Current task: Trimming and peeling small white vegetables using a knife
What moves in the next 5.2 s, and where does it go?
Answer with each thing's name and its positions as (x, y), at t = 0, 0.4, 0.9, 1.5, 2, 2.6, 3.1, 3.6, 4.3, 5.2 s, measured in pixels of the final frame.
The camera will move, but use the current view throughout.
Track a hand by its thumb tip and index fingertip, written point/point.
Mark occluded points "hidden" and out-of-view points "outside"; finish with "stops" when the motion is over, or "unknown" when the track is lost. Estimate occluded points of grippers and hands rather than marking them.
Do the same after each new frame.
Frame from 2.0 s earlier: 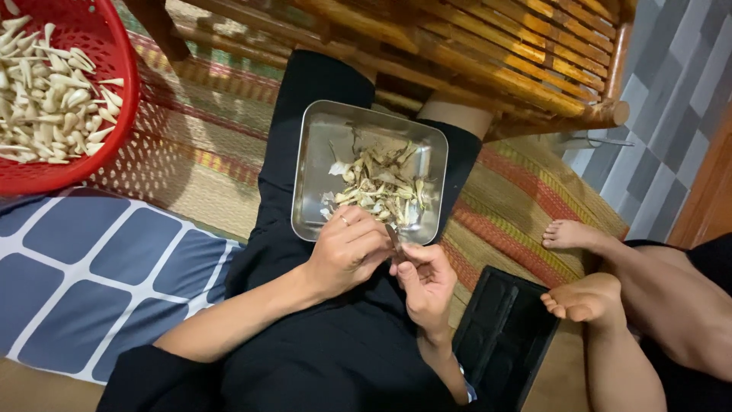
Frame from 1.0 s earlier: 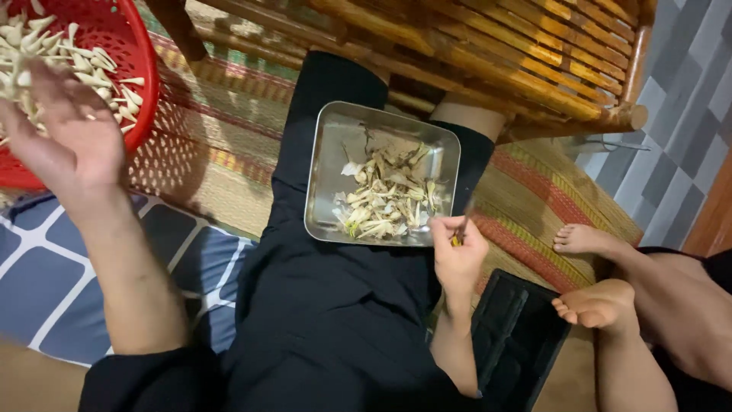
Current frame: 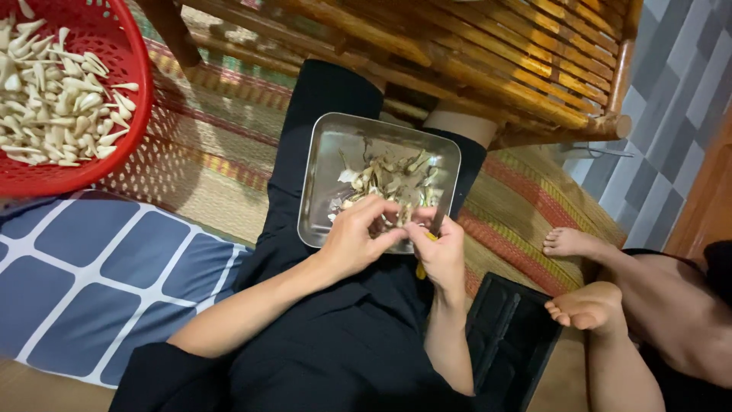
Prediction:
small knife with yellow handle: (431, 237) (453, 234) (428, 232) (398, 230) (425, 243) (403, 238) (404, 237) (404, 238) (423, 243) (410, 245)
small white bulb with thin stem: (408, 223) (438, 211) (387, 207) (390, 212) (386, 216) (385, 218) (391, 220) (394, 227) (385, 220) (375, 229)
left hand: (405, 232)/(399, 217) (390, 210)/(389, 206) (386, 204)/(380, 191) (393, 221)/(381, 213) (394, 218)/(383, 214) (394, 226)/(382, 219) (396, 234)/(385, 227) (399, 236)/(389, 226) (387, 223)/(392, 213) (374, 232)/(369, 227)
right hand: (408, 223)/(414, 218) (432, 214)/(432, 204) (399, 247)/(403, 210) (402, 245)/(404, 214) (429, 240)/(426, 207) (405, 250)/(410, 220) (407, 248)/(409, 223) (406, 243)/(409, 229) (434, 236)/(436, 212) (389, 232)/(387, 235)

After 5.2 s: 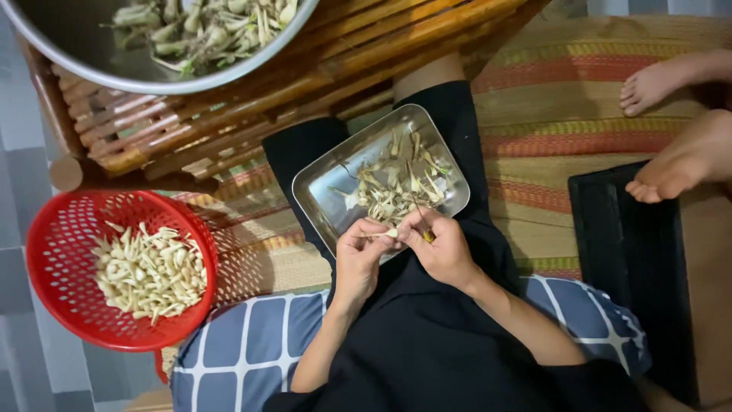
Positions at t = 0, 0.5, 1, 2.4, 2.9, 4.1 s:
small knife with yellow handle: (424, 229) (427, 231) (394, 244) (437, 225) (445, 222) (398, 243)
small white bulb with thin stem: (389, 233) (376, 231) (374, 231) (392, 233) (390, 238) (376, 244)
left hand: (392, 236)/(387, 234) (371, 231)/(372, 229) (372, 231)/(371, 226) (381, 227)/(392, 226) (395, 233)/(395, 233) (391, 242)/(389, 246)
right hand: (400, 230)/(400, 234) (404, 226)/(401, 204) (392, 248)/(378, 226) (416, 220)/(413, 216) (417, 229)/(418, 211) (412, 253)/(393, 228)

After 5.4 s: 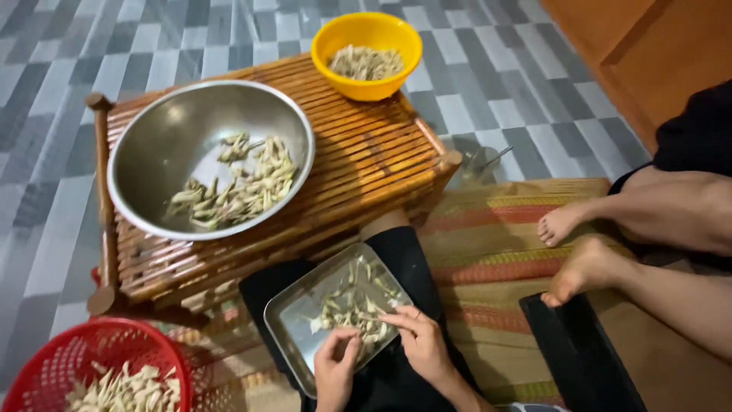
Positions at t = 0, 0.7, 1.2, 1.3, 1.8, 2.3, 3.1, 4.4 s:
small knife with yellow handle: (389, 317) (381, 341) (374, 326) (370, 322) (372, 328) (371, 325) (378, 339) (373, 337)
small white bulb with thin stem: hidden (359, 342) (364, 344) (363, 344) (364, 346) (361, 350) (375, 339) (368, 350)
left hand: (357, 337)/(360, 337) (356, 339)/(356, 338) (358, 339)/(359, 347) (357, 341)/(359, 344) (356, 340)/(358, 348) (355, 344)/(355, 344) (348, 347)/(347, 346) (339, 343)/(346, 355)
right hand: (403, 326)/(382, 317) (363, 347)/(363, 345) (367, 346)/(365, 343) (367, 347)/(366, 342) (364, 347)/(367, 346) (363, 355)/(366, 351) (377, 340)/(375, 345) (372, 348)/(375, 359)

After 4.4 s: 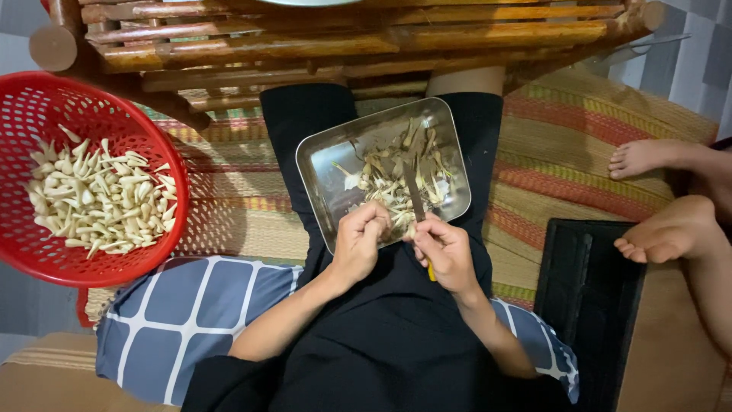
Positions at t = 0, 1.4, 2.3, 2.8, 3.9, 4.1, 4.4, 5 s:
left hand: (385, 216)/(390, 232) (405, 239)/(403, 234) (404, 244)/(401, 239) (403, 240)/(399, 238) (401, 225)/(410, 224) (389, 221)/(397, 223) (395, 219)/(389, 222) (413, 249)/(405, 236)
right hand: (416, 231)/(415, 243) (409, 241)/(406, 250) (407, 247)/(401, 250) (423, 228)/(406, 238) (418, 230)/(419, 232) (417, 230)/(418, 234) (418, 228)/(419, 232) (411, 239)/(413, 243)

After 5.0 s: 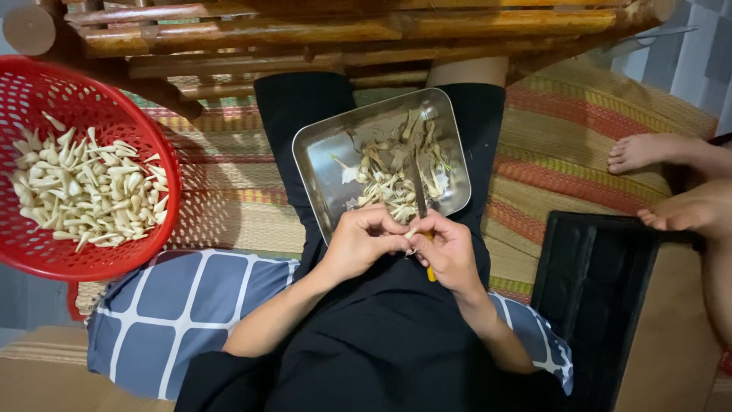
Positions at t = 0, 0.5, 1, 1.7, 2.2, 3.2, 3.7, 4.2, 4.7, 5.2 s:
small knife with yellow handle: (423, 220) (421, 218) (428, 217) (424, 217) (425, 222) (437, 201) (443, 191) (414, 196) (400, 220) (427, 213)
small white bulb with thin stem: (411, 233) (413, 230) (410, 234) (409, 231) (421, 223) hidden hidden hidden hidden hidden
small white bulb with dry skin: hidden hidden hidden hidden hidden hidden (423, 181) (396, 206) (379, 211) (394, 208)
left hand: (412, 244)/(404, 231) (401, 227)/(408, 224) (410, 237)/(409, 223) (403, 233)/(408, 216) (365, 199)/(377, 199) (105, 199)/(91, 154) (389, 217)/(393, 198) (394, 214)/(393, 196) (387, 213)/(384, 200) (393, 216)/(392, 206)
right hand: (410, 234)/(412, 238) (413, 231)/(414, 237) (406, 239)/(412, 230) (407, 237)/(409, 229) (418, 228)/(408, 216) (426, 178)/(421, 172) (425, 189)/(421, 188) (399, 208)/(403, 203) (403, 234)/(402, 186) (391, 224)/(401, 202)

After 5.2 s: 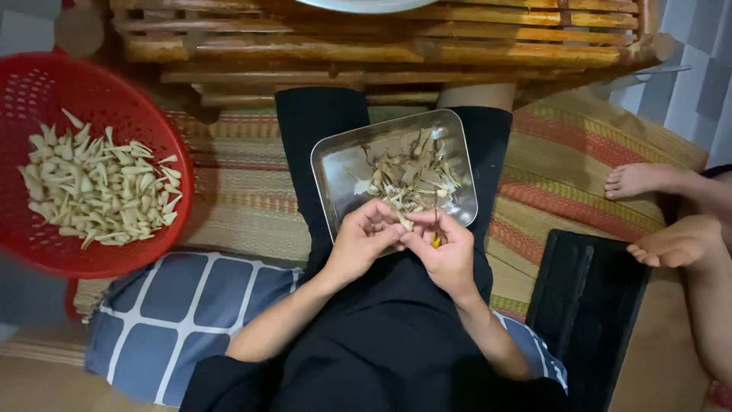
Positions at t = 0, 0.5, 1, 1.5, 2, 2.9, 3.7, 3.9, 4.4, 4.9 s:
small knife with yellow handle: (436, 227) (436, 228) (432, 229) (442, 226) (440, 225) (441, 235) (419, 237) (418, 240) (414, 238) (410, 235)
small white bulb with dry skin: (404, 221) (405, 225) (406, 230) (419, 227) (420, 228) (409, 233) (406, 224) (404, 226) (407, 230) (408, 237)
left hand: (403, 228)/(402, 218) (403, 224)/(403, 216) (404, 231)/(406, 228) (394, 228)/(395, 224) (402, 224)/(401, 214) (405, 229)/(408, 229) (401, 225)/(405, 222) (398, 228)/(403, 229) (401, 232)/(406, 229) (405, 231)/(405, 238)
right hand: (400, 236)/(411, 215) (405, 230)/(411, 221) (415, 227)/(401, 224) (425, 223)/(420, 210) (424, 223)/(419, 214) (422, 230)/(416, 227) (422, 244)/(410, 210) (417, 245)/(403, 213) (413, 245)/(406, 225) (409, 240)/(410, 235)

